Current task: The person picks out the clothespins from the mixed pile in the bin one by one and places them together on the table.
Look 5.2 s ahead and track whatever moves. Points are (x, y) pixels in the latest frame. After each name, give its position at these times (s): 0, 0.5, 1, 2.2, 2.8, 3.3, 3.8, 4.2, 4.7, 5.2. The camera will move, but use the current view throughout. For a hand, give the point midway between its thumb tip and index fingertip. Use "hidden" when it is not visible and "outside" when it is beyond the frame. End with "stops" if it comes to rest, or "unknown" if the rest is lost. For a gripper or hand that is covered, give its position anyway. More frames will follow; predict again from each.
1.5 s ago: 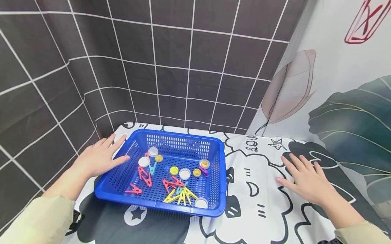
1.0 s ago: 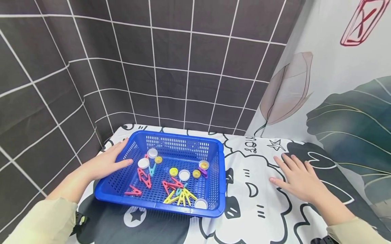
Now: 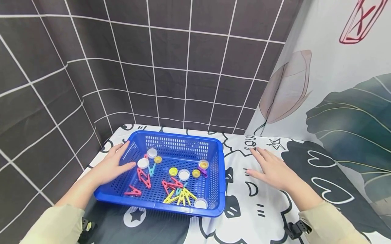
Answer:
right hand: (252, 160) (244, 158) (236, 159) (207, 161) (195, 167) (185, 171) (182, 175) (178, 176) (176, 170) (172, 167)

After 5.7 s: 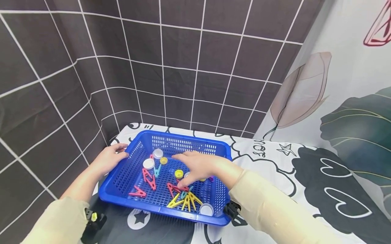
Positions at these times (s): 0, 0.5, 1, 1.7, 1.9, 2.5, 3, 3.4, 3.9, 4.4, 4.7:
right hand: (176, 172) (173, 176) (171, 176) (173, 187) (174, 190) (179, 193) (176, 192) (170, 193) stops

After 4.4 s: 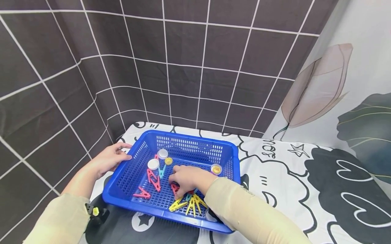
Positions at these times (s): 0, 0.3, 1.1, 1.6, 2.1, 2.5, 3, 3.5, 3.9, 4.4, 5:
red clothespin: (175, 188) (174, 186) (173, 186) (175, 181) (178, 172) (181, 168) (190, 162) (204, 154) (218, 150) (233, 149) (250, 153)
right hand: (174, 194) (174, 192) (173, 190) (178, 185) (180, 178) (182, 172) (192, 164) (206, 155) (219, 151) (235, 148) (253, 153)

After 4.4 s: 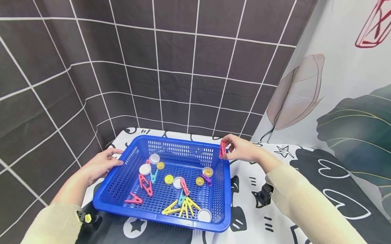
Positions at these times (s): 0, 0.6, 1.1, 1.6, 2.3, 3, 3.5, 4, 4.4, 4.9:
red clothespin: (223, 150) (239, 154) (245, 162) (246, 168) (247, 175) stops
right hand: (225, 150) (242, 154) (249, 163) (250, 169) (251, 176) (253, 180) (252, 177) (252, 171) (249, 164) (239, 152)

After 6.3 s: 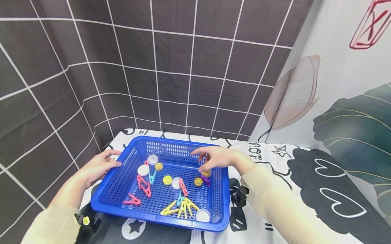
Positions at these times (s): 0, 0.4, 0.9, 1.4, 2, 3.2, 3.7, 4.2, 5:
right hand: (197, 163) (190, 164) (182, 165) (178, 175) (181, 182) (181, 185) (182, 186) (180, 187) (181, 181)

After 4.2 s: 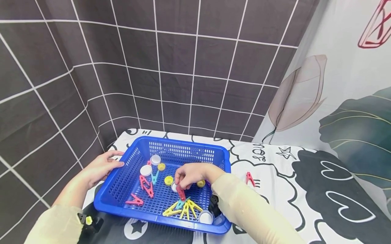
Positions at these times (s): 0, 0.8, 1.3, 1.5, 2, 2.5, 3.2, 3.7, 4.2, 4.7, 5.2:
red clothespin: (181, 191) (181, 183) (192, 170) (198, 167) (211, 162) (222, 151) (245, 151) (261, 158) (267, 172) (266, 179) (265, 180)
right hand: (182, 188) (183, 181) (196, 167) (203, 165) (217, 163) (228, 155) (250, 155) (266, 163) (271, 175) (270, 184) (268, 185)

